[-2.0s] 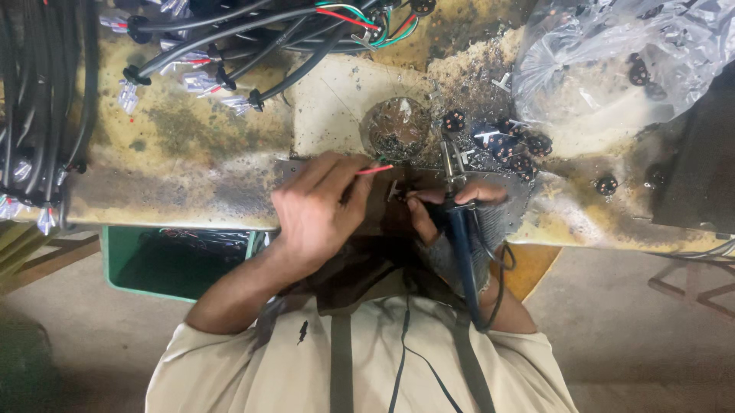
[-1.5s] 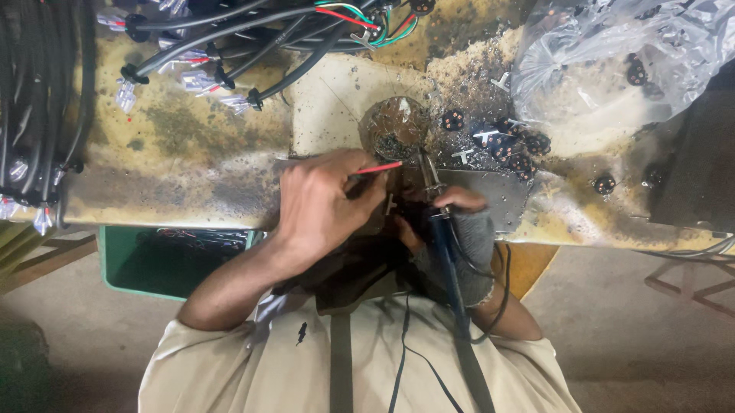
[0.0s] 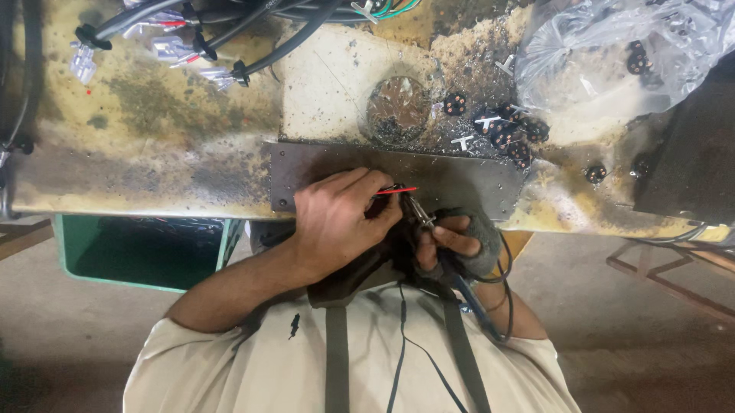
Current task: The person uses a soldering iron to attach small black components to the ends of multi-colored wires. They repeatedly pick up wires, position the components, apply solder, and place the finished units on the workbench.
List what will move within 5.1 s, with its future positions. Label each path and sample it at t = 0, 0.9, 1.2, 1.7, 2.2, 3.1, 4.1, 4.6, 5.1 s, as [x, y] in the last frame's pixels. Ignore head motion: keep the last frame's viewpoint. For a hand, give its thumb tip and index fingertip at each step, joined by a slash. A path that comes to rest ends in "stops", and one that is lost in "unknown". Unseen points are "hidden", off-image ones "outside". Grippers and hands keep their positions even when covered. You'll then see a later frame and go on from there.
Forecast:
blue-handled soldering iron: [448, 262] [466, 257] [466, 254] [427, 239] [445, 216] [447, 224] [462, 214] [467, 224] [426, 228]
black cable with red, green and white wires: [386, 192] [386, 191] [388, 190] [389, 190] [382, 189] [381, 191] [396, 201] [368, 156] [384, 193]
left hand: [394, 197]/[384, 188] [396, 195]/[383, 186] [396, 195]/[385, 184] [398, 198]/[386, 186] [391, 201]/[383, 180] [381, 201]/[380, 185] [396, 196]/[399, 189] [385, 146]/[373, 149] [383, 195]/[374, 198]
right hand: [442, 218]/[452, 219] [444, 224]/[460, 223] [443, 220]/[461, 215] [417, 241]/[406, 231] [399, 189]/[402, 184] [404, 190]/[413, 188] [406, 190]/[420, 185] [433, 209]/[470, 188] [390, 204]/[423, 192]

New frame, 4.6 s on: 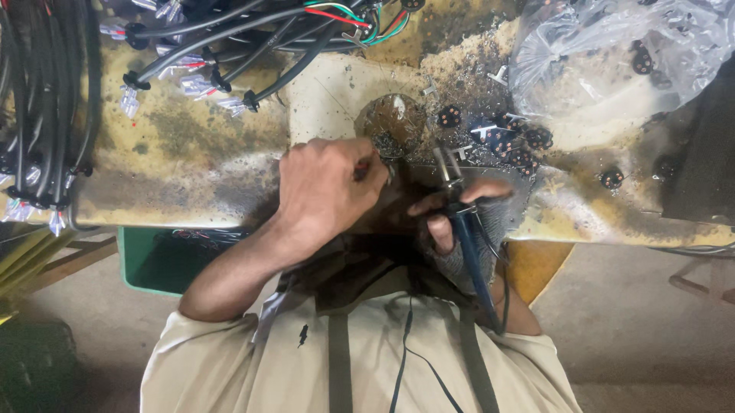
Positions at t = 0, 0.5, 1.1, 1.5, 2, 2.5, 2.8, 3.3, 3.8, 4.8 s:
blue-handled soldering iron: [464, 233] [428, 239] [436, 249] [439, 283] [440, 284] [456, 275] [474, 271] [453, 279] [461, 272] [469, 225]
black cable with red, green and white wires: [363, 170] [380, 204] [366, 211] stops
round black connector with metal tab: [488, 138] [488, 138] [488, 138] [488, 138] [488, 138] [488, 138] [488, 138] [488, 138] [488, 138] [441, 183]
left hand: [379, 159]/[369, 162] [378, 206]/[371, 209] [379, 206]/[371, 203] [378, 207]/[367, 207] [378, 210]/[368, 206] [378, 210]/[367, 207] [379, 211]/[367, 207] [377, 213]/[366, 208] [381, 209]/[369, 206] [382, 210]/[370, 206]
right hand: [428, 218]/[466, 197] [394, 216]/[422, 202] [403, 219]/[439, 197] [431, 240]/[433, 250] [430, 243]/[443, 243] [433, 243]/[439, 242] [447, 233]/[453, 228] [433, 248]/[443, 245] [438, 241]/[448, 238] [451, 202]/[452, 189]

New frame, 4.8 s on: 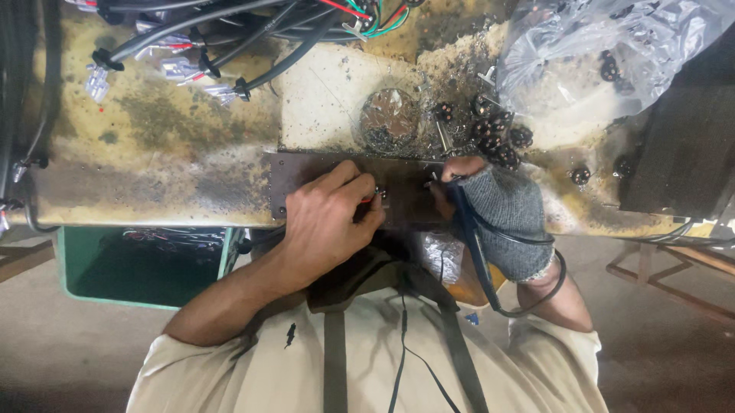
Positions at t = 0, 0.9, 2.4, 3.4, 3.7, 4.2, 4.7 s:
blue-handled soldering iron: [465, 216] [435, 226] [432, 215] [430, 213] [457, 215] [449, 218] [465, 209]
round black connector with metal tab: [435, 176] hidden hidden [394, 179] [394, 186] stops
left hand: [378, 203]/[366, 199] [377, 201]/[368, 194] [369, 199]/[342, 159] outside [360, 241]/[358, 221] [393, 215]/[386, 205] [395, 225]/[379, 217]
right hand: [447, 194]/[449, 181] [441, 188]/[423, 160] [396, 189]/[431, 181] [395, 181]/[430, 176] [425, 193]/[453, 186] [410, 197]/[444, 182] [411, 200]/[454, 175]

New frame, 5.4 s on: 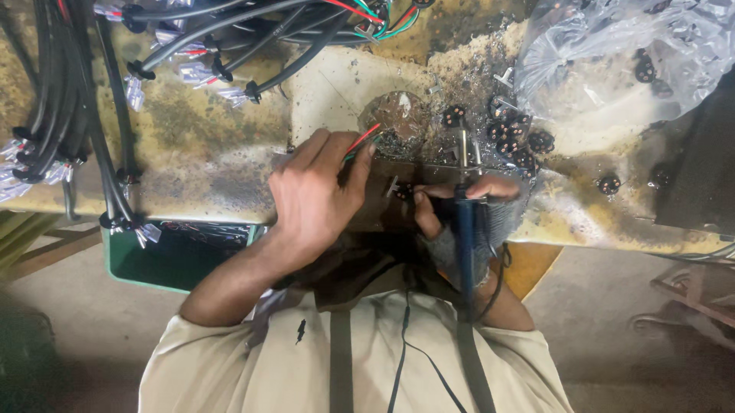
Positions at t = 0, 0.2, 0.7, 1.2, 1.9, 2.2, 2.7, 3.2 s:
blue-handled soldering iron: [465, 224] [443, 226] [436, 236] [442, 239] [461, 272] stops
black cable with red, green and white wires: [354, 148] [358, 135] [367, 201] [364, 201] [369, 196] stops
left hand: [370, 150]/[359, 145] [370, 146]/[353, 141] [384, 201]/[374, 195] stops
right hand: [417, 194]/[466, 186] [406, 201]/[438, 187] [401, 211]/[436, 198] [414, 211]/[448, 195] [443, 236]/[453, 239] [445, 230]/[457, 230] [432, 241]/[446, 241] [444, 240]/[455, 239]

